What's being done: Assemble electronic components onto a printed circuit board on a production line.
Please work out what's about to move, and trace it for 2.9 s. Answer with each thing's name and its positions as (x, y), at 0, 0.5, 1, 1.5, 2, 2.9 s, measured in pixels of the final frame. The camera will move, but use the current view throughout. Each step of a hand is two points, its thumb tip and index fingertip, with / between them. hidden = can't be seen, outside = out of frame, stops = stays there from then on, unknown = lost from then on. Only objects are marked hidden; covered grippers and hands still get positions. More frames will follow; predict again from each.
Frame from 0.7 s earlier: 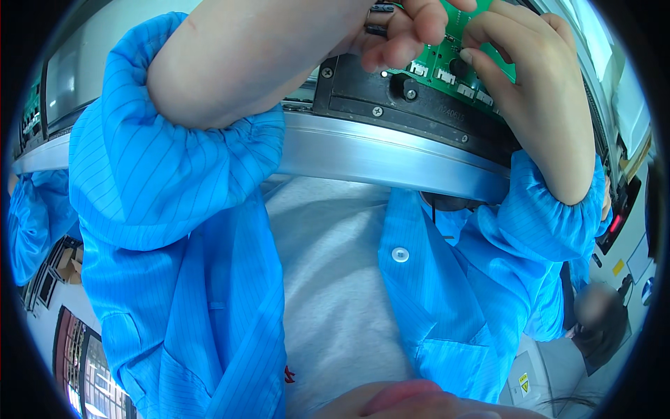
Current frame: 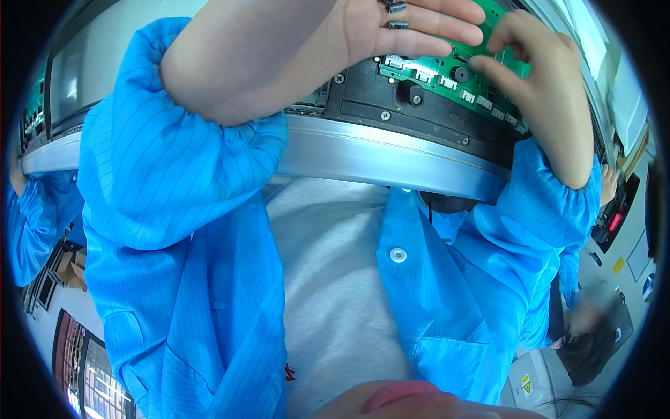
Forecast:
bunch of small black capacitors: (397, 15) (411, 30) hidden hidden hidden hidden
small black capacitor: hidden (428, 19) (495, 23) (434, 32) (439, 29) (446, 35)
left hand: outside outside/(486, 2) (474, 16)/(454, 61) unknown
right hand: (506, 44)/(506, 31) (452, 25)/(461, 30) (489, 32)/(487, 12) (449, 46)/(455, 39) (450, 42)/(454, 36) (464, 46)/(464, 36)

